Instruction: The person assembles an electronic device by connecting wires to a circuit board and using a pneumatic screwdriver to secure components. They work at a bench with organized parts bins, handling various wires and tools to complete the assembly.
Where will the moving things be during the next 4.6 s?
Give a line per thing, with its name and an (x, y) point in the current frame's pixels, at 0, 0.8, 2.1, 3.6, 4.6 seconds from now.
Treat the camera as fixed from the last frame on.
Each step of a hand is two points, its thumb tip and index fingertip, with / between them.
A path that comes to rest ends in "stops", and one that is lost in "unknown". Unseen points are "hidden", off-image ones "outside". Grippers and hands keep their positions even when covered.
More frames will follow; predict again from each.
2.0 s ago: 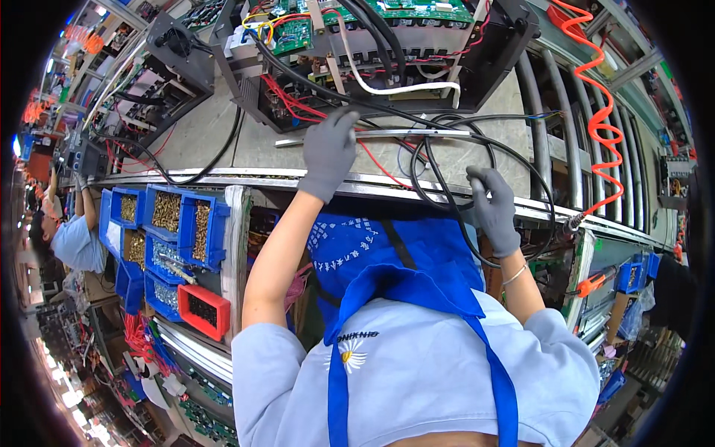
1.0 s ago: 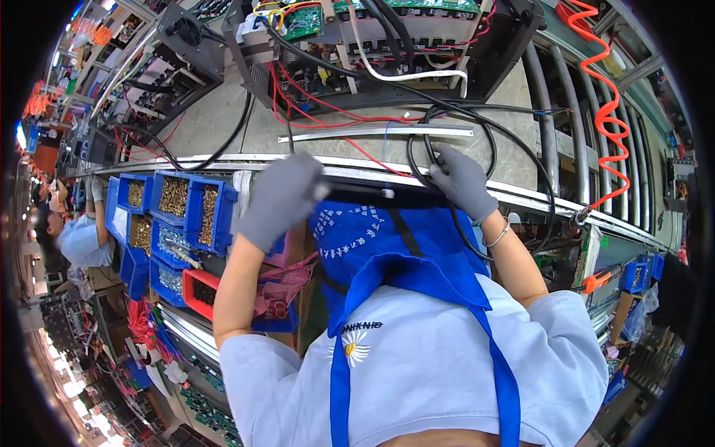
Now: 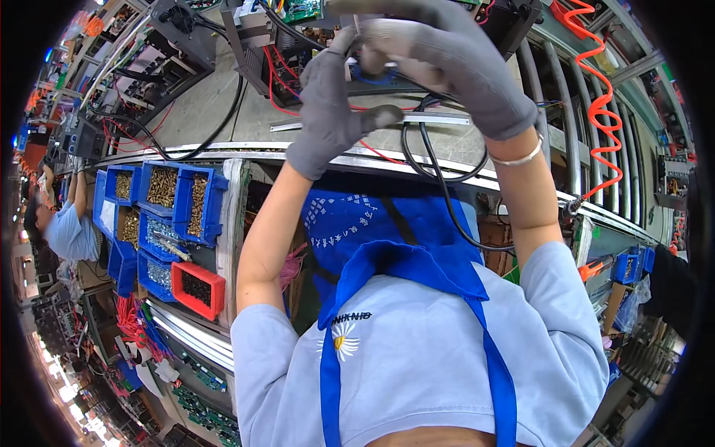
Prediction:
long silver aluminum bar: (374, 121) (374, 121) (368, 116) outside outside
thin black wire with white connector: (355, 50) (275, 120) (322, 77) hidden (318, 103)
left hand: (387, 99)/(352, 46) (276, 134)/(277, 120) (341, 60)/(319, 53) outside (401, 30)/(400, 24)
right hand: (376, 33)/(348, 20) (402, 114)/(392, 110) (407, 128)/(403, 113) outside outside

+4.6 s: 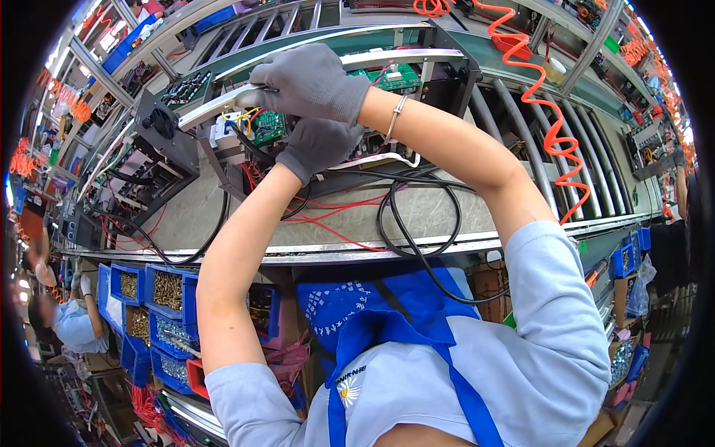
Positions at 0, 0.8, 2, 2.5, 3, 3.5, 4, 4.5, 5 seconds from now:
small brass screws: hidden hidden hidden (162, 285) (147, 282) (261, 48) (295, 27) (317, 45) (296, 54)
left hand: (356, 129)/(354, 121) (362, 135)/(364, 122) (178, 274)/(168, 256) (164, 288)/(164, 282) (130, 270)/(141, 261) (251, 28)/(265, 28) (290, 22)/(289, 52) (332, 39)/(305, 61) (296, 44)/(304, 36)
right hand: (244, 109)/(263, 85) (265, 102)/(273, 81) (276, 41)/(258, 45) (293, 19)/(277, 28) (296, 27)/(278, 29) (269, 48)/(277, 30) (298, 32)/(312, 28) (439, 75)/(451, 73) (432, 64)/(450, 54)

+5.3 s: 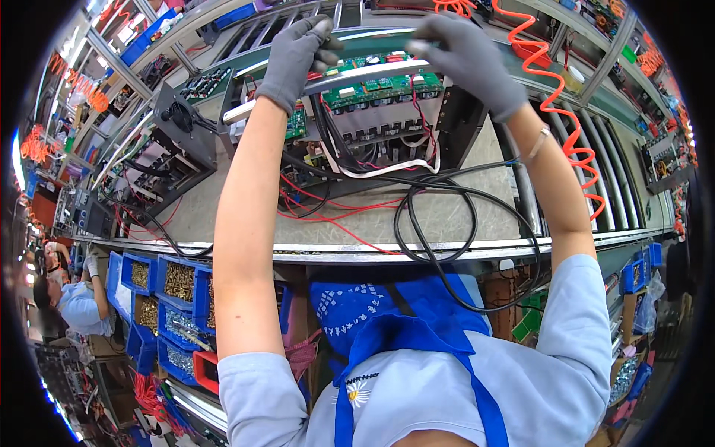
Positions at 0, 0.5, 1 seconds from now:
small brass screws: (326, 42) (320, 34) (301, 96)
left hand: (323, 27)/(330, 25) (317, 26)/(312, 22) (293, 130)/(289, 78)
right hand: (410, 47)/(417, 33) (328, 43)/(324, 38) (314, 97)/(316, 82)

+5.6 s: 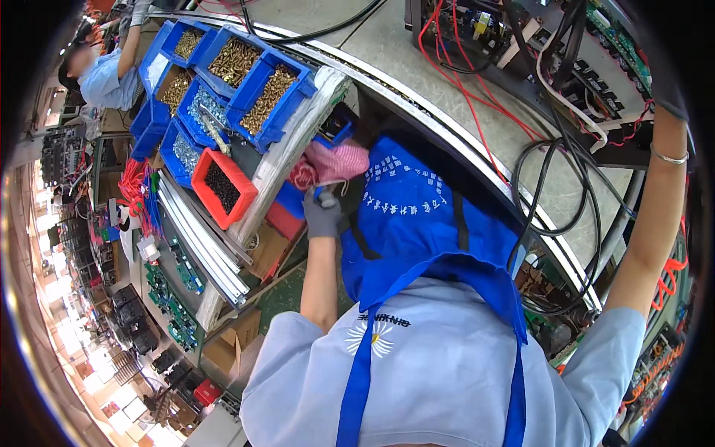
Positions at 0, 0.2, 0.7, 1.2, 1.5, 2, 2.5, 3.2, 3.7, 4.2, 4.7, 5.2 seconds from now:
small blue plastic bin: (307, 179) (317, 153) (321, 149) (320, 150) (320, 150) (320, 150) (320, 150) (320, 150) (320, 150) (320, 150) (320, 150) hidden
small black screws: hidden hidden hidden hidden hidden hidden hidden hidden hidden (222, 178) (186, 175) hidden
left hand: (308, 187)/(314, 191) (312, 143)/(316, 148) (319, 135)/(326, 133) (228, 181)/(223, 168) (224, 192)/(221, 183) (164, 121)/(178, 110) unknown

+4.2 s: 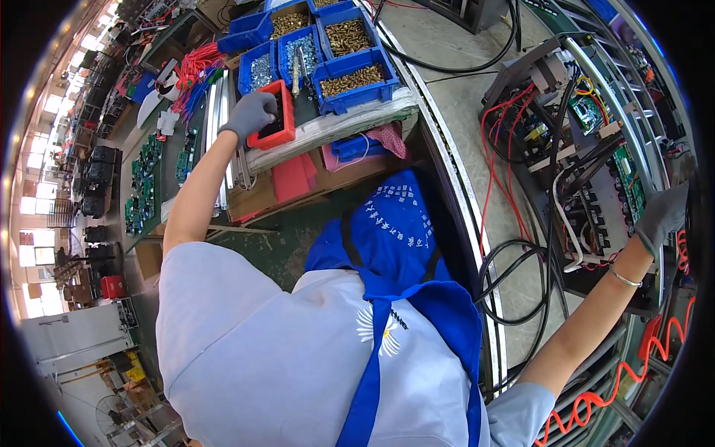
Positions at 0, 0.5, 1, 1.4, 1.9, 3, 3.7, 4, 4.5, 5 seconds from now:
long silver aluminum bar: (633, 140) (633, 140) (633, 140) (633, 140) (633, 140) (633, 140) (633, 140) (618, 162) stops
pneumatic screwdriver with orange coiled hose: (497, 423) (497, 423) (497, 423) (497, 423) (481, 400) hidden hidden hidden hidden hidden
small black screws: (274, 112) (251, 88) (676, 144) hidden hidden hidden hidden hidden (674, 320) (669, 314)
left hand: (271, 117)/(271, 111) (252, 88)/(250, 87) unknown

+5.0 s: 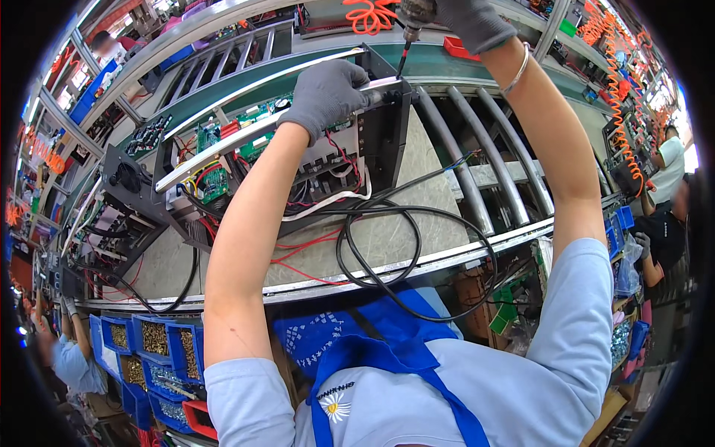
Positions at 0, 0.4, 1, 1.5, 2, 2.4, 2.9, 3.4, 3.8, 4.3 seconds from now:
pneumatic screwdriver with orange coiled hose: (422, 10) (400, 31) (403, 44) (404, 24) (398, 35) (400, 54) (463, 257) (418, 295) (426, 292) (412, 287)
left hand: (379, 101)/(360, 88) (379, 100)/(360, 86) (385, 99)/(363, 84) (388, 99)/(389, 83) (389, 98)/(387, 80) (388, 68)/(377, 75) (300, 295)/(310, 286) (315, 300)/(327, 292) (313, 295)/(328, 291) (295, 293)/(315, 286)
right hand: outside outside outside outside outside outside (457, 266)/(457, 215) (392, 317)/(392, 271) (400, 314)/(401, 265) (393, 306)/(394, 252)

